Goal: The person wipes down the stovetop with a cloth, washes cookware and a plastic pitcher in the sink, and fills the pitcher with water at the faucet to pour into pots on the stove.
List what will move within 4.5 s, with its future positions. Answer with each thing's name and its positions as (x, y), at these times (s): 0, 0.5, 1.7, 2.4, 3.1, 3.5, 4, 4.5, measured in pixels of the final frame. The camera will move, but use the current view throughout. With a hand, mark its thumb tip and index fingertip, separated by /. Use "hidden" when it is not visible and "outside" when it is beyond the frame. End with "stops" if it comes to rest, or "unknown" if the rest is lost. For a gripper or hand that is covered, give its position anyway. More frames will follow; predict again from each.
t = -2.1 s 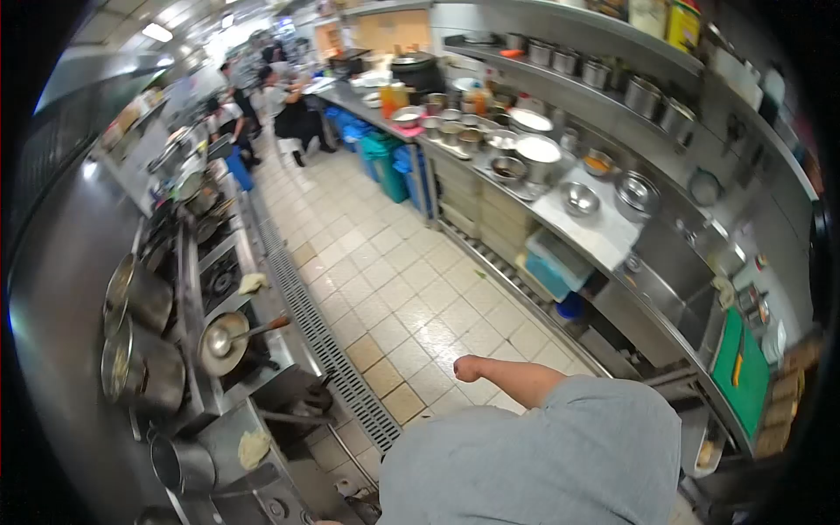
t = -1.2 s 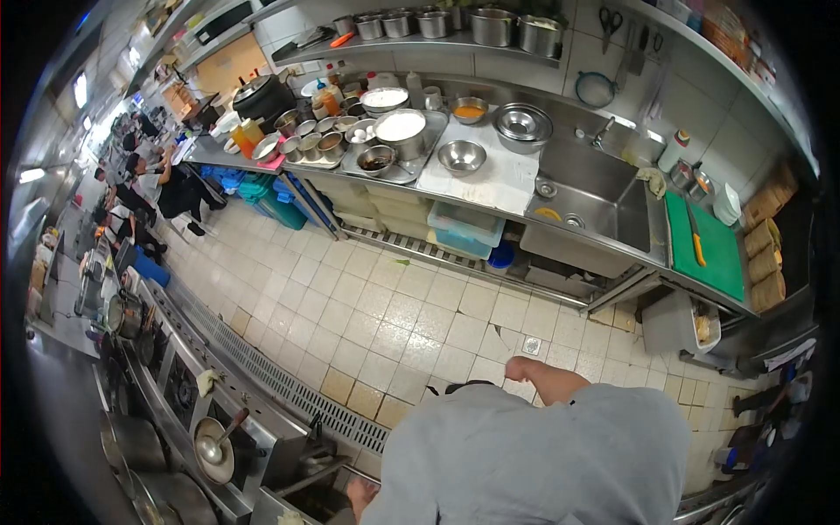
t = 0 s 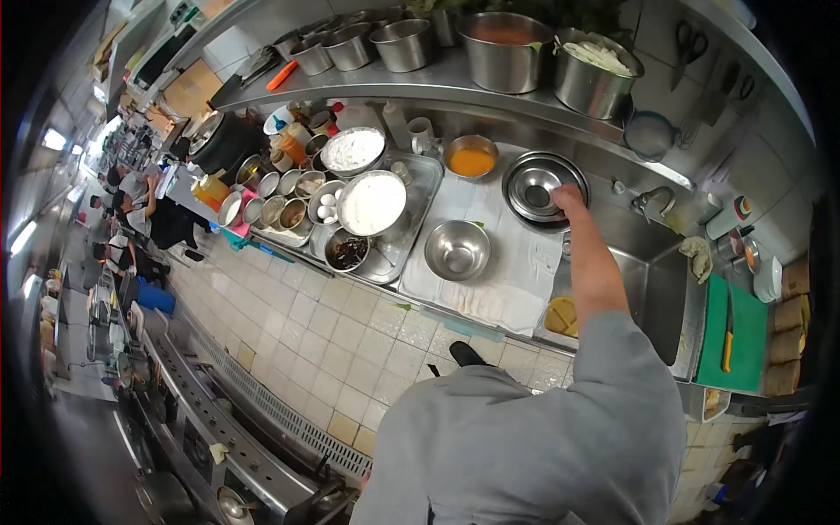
small shallow steel bowl: (538, 189) (588, 184) (455, 248) (455, 248) (455, 248) (455, 248) (458, 247) (551, 182)
steel mixing bowl: (457, 249) (457, 249) (457, 249) (457, 249) (457, 249) (457, 249) (451, 246) (546, 186)
left hand: (369, 466)/(368, 465) (337, 411)/(337, 410) (362, 444)/(360, 440) (357, 447)/(359, 447) (364, 434)/(362, 431) (348, 412)/(349, 410) (345, 393)/(345, 392) (356, 431)/(360, 429)
right hand: (554, 189)/(556, 189) (598, 196)/(593, 192) (546, 177)/(544, 165) (522, 190)/(519, 188) (506, 194)/(510, 187) (609, 209)/(610, 206) (474, 246)/(477, 247) (568, 187)/(573, 190)

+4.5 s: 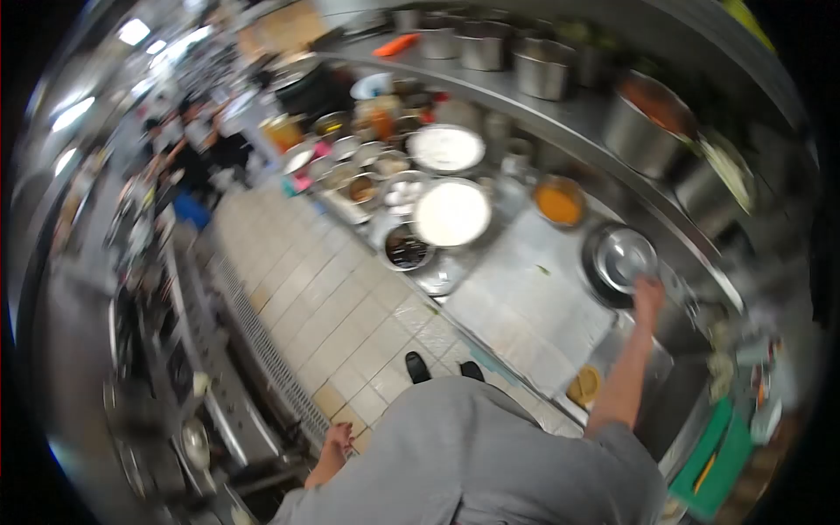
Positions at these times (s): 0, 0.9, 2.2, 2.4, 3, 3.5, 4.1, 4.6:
small shallow steel bowl: (626, 259) (624, 241) (624, 241) (624, 241) (624, 241) (624, 241) (624, 241) hidden
left hand: (346, 419)/(350, 419) (344, 431)/(341, 433) outside outside outside (379, 521)/(380, 521) (362, 511)/(363, 515) (332, 485)/(334, 489)
right hand: (641, 272)/(643, 275) (593, 282)/(577, 283) (441, 424)/(451, 420) (396, 418)/(409, 414) (393, 419)/(403, 412) (415, 357)/(424, 357) (385, 353)/(393, 355) (421, 355)/(427, 358)

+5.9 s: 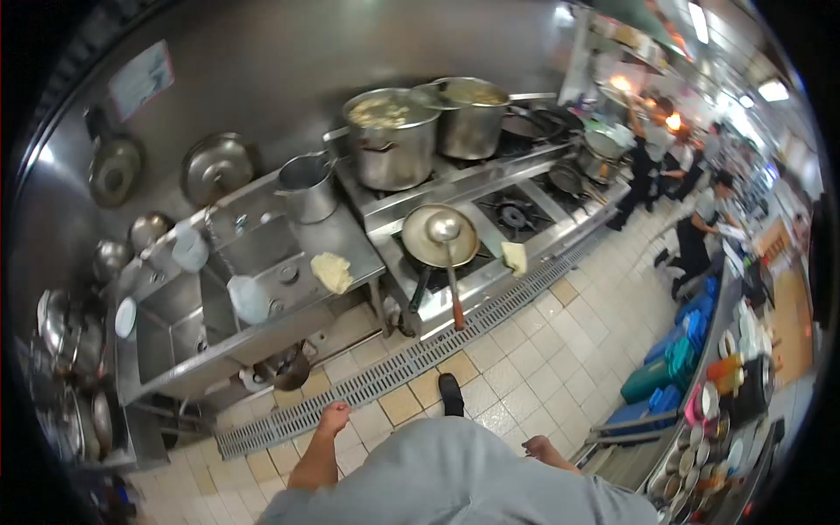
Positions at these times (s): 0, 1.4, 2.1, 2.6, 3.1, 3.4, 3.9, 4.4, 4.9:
translucent plastic pitcher: (249, 298) (249, 298) (249, 298) (249, 298) (243, 292) (249, 296) (251, 270) (327, 242) (448, 203)
left hand: (349, 406)/(347, 406) (272, 303)/(264, 296) (250, 224)/(236, 212) (247, 214)/(238, 206) (244, 297)/(238, 300) (246, 291)/(247, 294) (239, 261)/(240, 265) (299, 219)/(300, 227) (431, 183)/(429, 187)
right hand: (521, 439)/(522, 442) (490, 350)/(490, 353) (423, 406)/(424, 406) (417, 358)/(417, 360) (413, 395)/(414, 395) (427, 384)/(432, 387) (465, 459)/(464, 468) (527, 422)/(524, 425) (558, 456)/(554, 463)

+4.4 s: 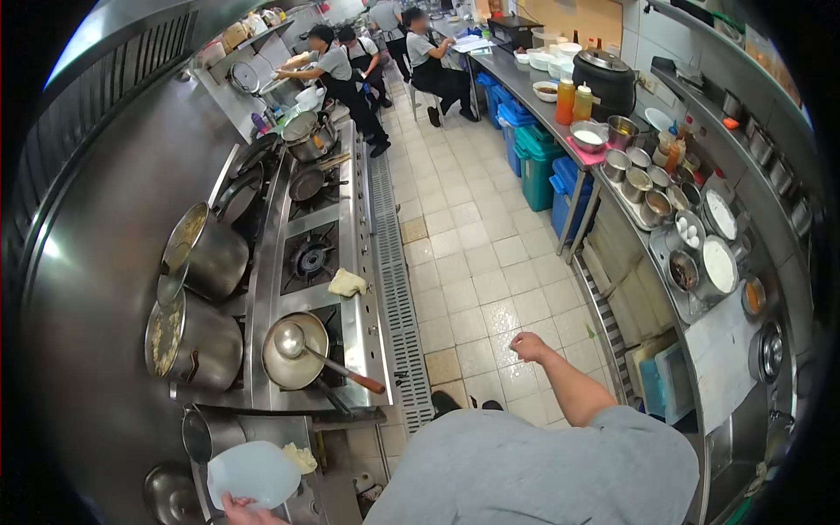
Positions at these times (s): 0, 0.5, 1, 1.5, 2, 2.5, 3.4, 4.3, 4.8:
translucent plastic pitcher: (253, 476) (255, 350) (264, 270) (258, 235) (234, 221) (221, 197) (203, 219) (199, 229) (193, 245)
left hand: (225, 493)/(233, 495) (229, 358)/(231, 362) (241, 271)/(241, 273) (237, 231)/(240, 233) (222, 216)/(223, 217) (201, 182)/(203, 185) (182, 196)/(183, 201) (184, 203)/(177, 210) (178, 221)/(172, 226)
right hand: (513, 344)/(516, 346) (565, 320)/(571, 325) (554, 287)/(549, 285) (464, 173)/(466, 175) (416, 182)/(416, 184) (415, 172)/(418, 175) (408, 166)/(410, 168) (414, 167)/(416, 169) (403, 166)/(405, 168)

